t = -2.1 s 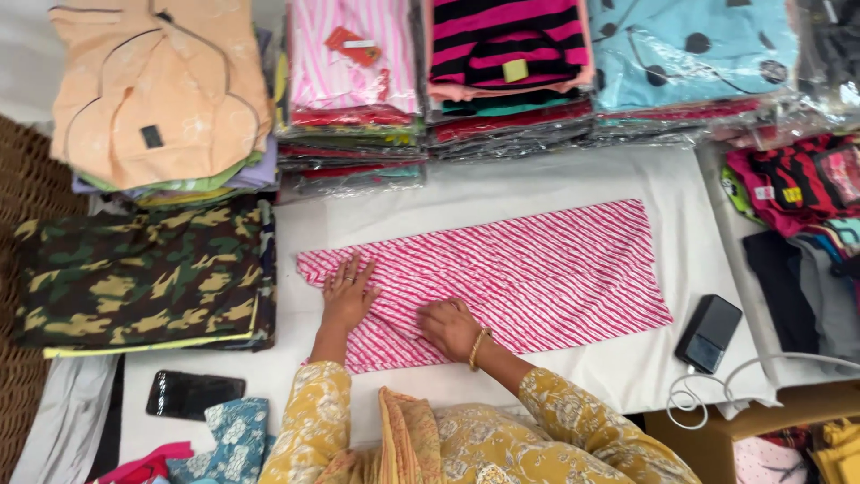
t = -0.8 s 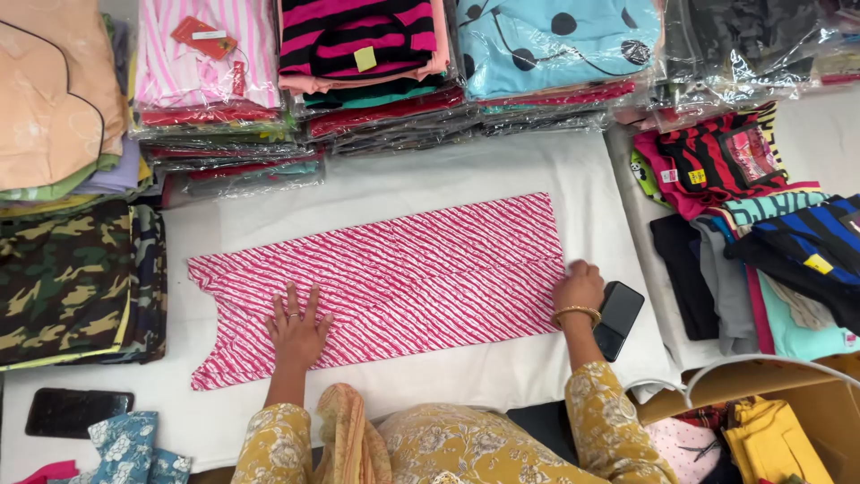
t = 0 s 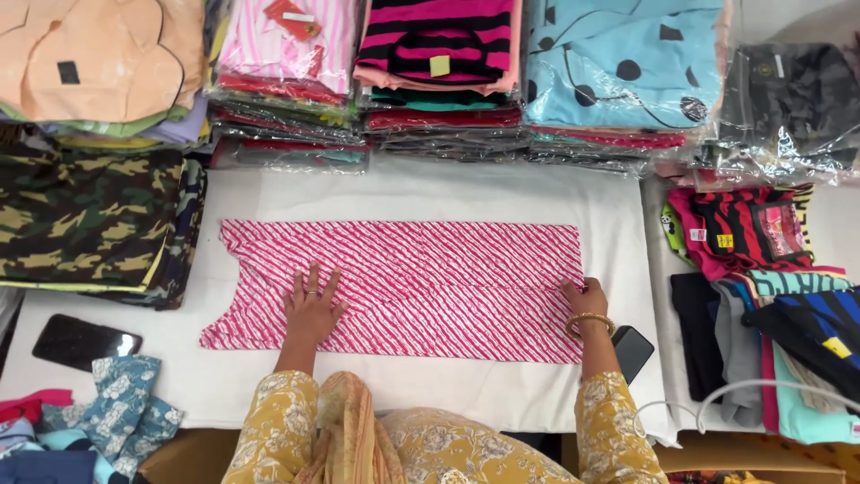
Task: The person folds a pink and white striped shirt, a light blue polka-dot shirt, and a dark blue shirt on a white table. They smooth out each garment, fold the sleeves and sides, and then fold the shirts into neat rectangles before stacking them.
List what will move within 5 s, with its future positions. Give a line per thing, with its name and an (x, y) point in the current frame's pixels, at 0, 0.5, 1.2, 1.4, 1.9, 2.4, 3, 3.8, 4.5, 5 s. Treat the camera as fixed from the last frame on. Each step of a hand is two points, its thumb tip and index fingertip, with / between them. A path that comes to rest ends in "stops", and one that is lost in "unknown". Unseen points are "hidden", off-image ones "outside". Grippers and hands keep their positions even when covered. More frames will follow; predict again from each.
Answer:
pink and white striped shirt: (400, 290) (377, 289) (372, 294) (361, 297) (357, 294) (361, 293) (350, 296) (351, 288) (289, 273) (267, 284)
left hand: (348, 300)/(338, 269) (347, 300)/(338, 268) (409, 324)/(416, 309) (461, 388)/(486, 365) (473, 367)/(479, 344) (490, 366)/(488, 342) (430, 357)/(425, 354) (487, 357)/(493, 354) (284, 319)/(273, 301) (208, 330)/(201, 331)
right hand: (562, 281)/(578, 282) (502, 275)/(508, 258) (503, 240)/(501, 213) (491, 228)/(488, 224) (486, 227)/(491, 222) (476, 232)/(479, 222) (437, 228)/(439, 220) (485, 221)/(491, 211) (335, 186)/(331, 179) (230, 212)/(224, 207)

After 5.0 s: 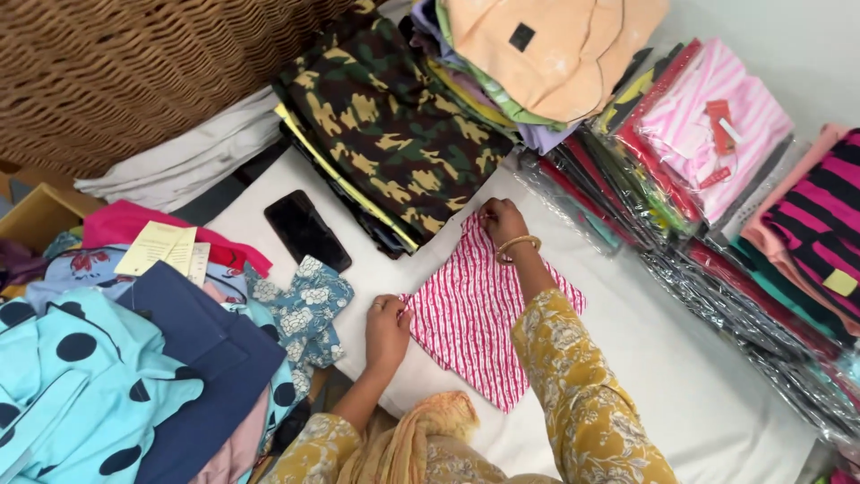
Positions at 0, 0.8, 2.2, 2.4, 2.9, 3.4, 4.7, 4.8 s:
pink and white striped shirt: (481, 312) (733, 376) (588, 370) (590, 374) (594, 375) stops
left hand: (408, 313)/(402, 310) (644, 376)/(664, 373) (530, 339)/(530, 339) (536, 341)/(532, 339) (542, 346)/(538, 343) (545, 338)/(542, 341) (551, 333)/(543, 316) (555, 334)/(547, 320)
right hand: (485, 219)/(484, 212) outside/(817, 481) (636, 428)/(627, 424) (632, 426)/(622, 426) (641, 431)/(636, 432) (631, 422)/(630, 426) (657, 431)/(660, 429) (658, 431)/(658, 430)

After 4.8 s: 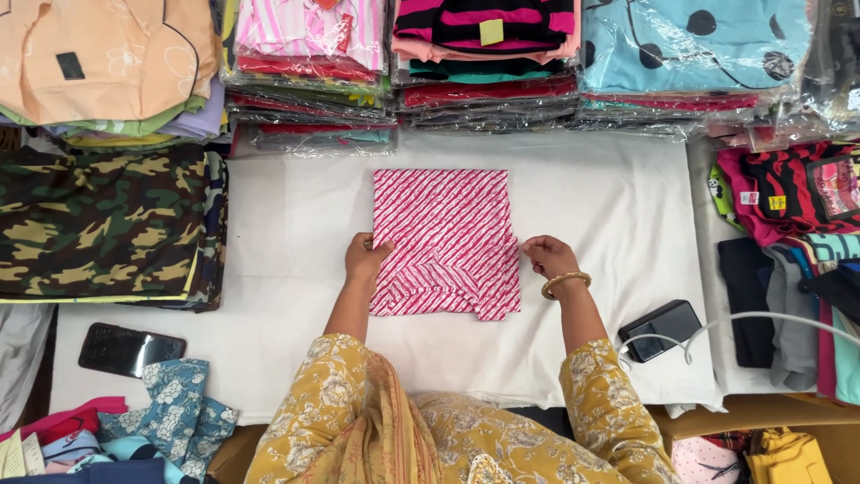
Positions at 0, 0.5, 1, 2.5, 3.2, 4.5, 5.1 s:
pink and white striped shirt: (443, 242) (441, 241) (446, 241) (454, 231) (64, 120) outside outside
left hand: (390, 242)/(378, 236) (375, 245)/(375, 245) (355, 242)/(360, 247) (397, 247)/(390, 245) outside outside (152, 48)/outside
right hand: (522, 246)/(523, 245) (502, 253)/(501, 256) (528, 241)/(528, 242) (512, 246)/(519, 247) (256, 95)/(251, 68) (358, 282)/(366, 256) (355, 287)/(359, 260)

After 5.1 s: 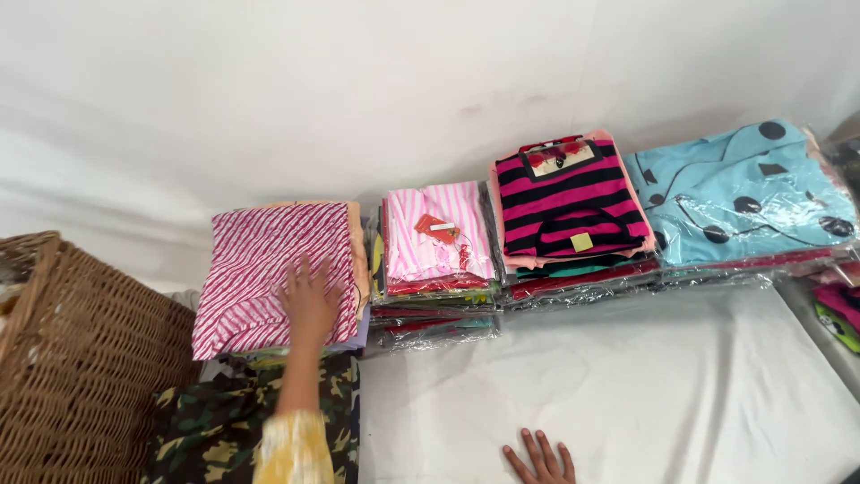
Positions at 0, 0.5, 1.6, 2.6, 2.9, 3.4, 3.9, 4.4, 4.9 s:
pink and white striped shirt: (275, 276) (326, 285) stops
light blue polka-dot shirt: hidden hidden outside (559, 428) (559, 428) (555, 439) (564, 427) (583, 454) (586, 453)
left hand: (345, 290)/(330, 263) outside outside outside outside (548, 483)/(534, 454) (573, 417)/(557, 381) outside outside
right hand: (505, 474)/(504, 443) outside/(520, 463) outside outside outside outside outside (682, 473)/(671, 431) (667, 443)/(663, 439)

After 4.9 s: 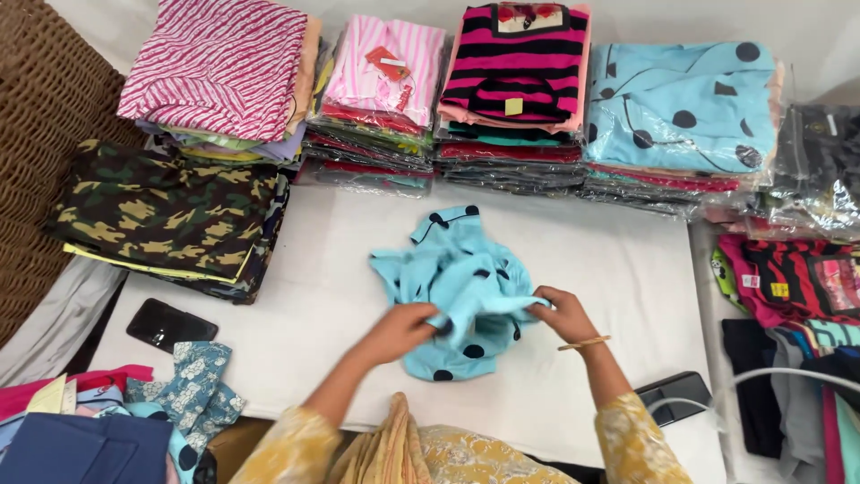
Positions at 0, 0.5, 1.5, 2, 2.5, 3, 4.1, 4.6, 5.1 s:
light blue polka-dot shirt: (457, 296) (411, 305) (522, 297) (670, 322) (765, 339) (552, 300) (484, 281) (485, 292) (485, 296)
left hand: (425, 332)/(431, 324) (314, 305)/(322, 305) (369, 291)/(391, 271) (627, 137)/(620, 130) (676, 34)/(695, 21) (422, 168)/(436, 165) (323, 440)/(348, 406) (336, 399)/(347, 389) (344, 412)/(357, 401)
right hand: (531, 305)/(530, 303) (477, 290)/(469, 280) (758, 255)/(745, 253) outside outside (441, 384)/(440, 382) (610, 348)/(596, 332) (629, 424)/(616, 404) (631, 438)/(624, 426)

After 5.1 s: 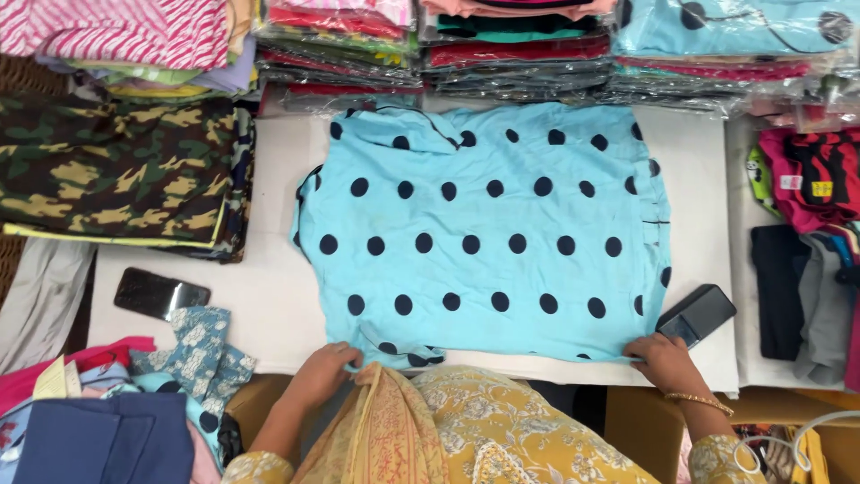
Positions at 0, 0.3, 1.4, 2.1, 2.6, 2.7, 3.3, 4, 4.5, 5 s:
light blue polka-dot shirt: (484, 235) (473, 214) (495, 208) (487, 198) (489, 202) (490, 203) (487, 204) (478, 204) (476, 208) (467, 227)
left hand: (346, 374)/(358, 361) (341, 301)/(346, 268) (339, 275)/(334, 274) (345, 203)/(335, 197) (317, 272)/(317, 266) (333, 280)/(325, 270) (321, 279)/(315, 278) (372, 284)/(366, 261) (324, 269)/(306, 245) (308, 248)/(287, 221)
right hand: (634, 364)/(627, 353) (637, 295)/(636, 287) (641, 268)/(659, 263) (655, 245)/(654, 249) (647, 268)/(660, 263) (644, 270)/(658, 264) (656, 269)/(661, 273) (574, 269)/(582, 253) (598, 249)/(618, 227) (403, 247)/(396, 232)

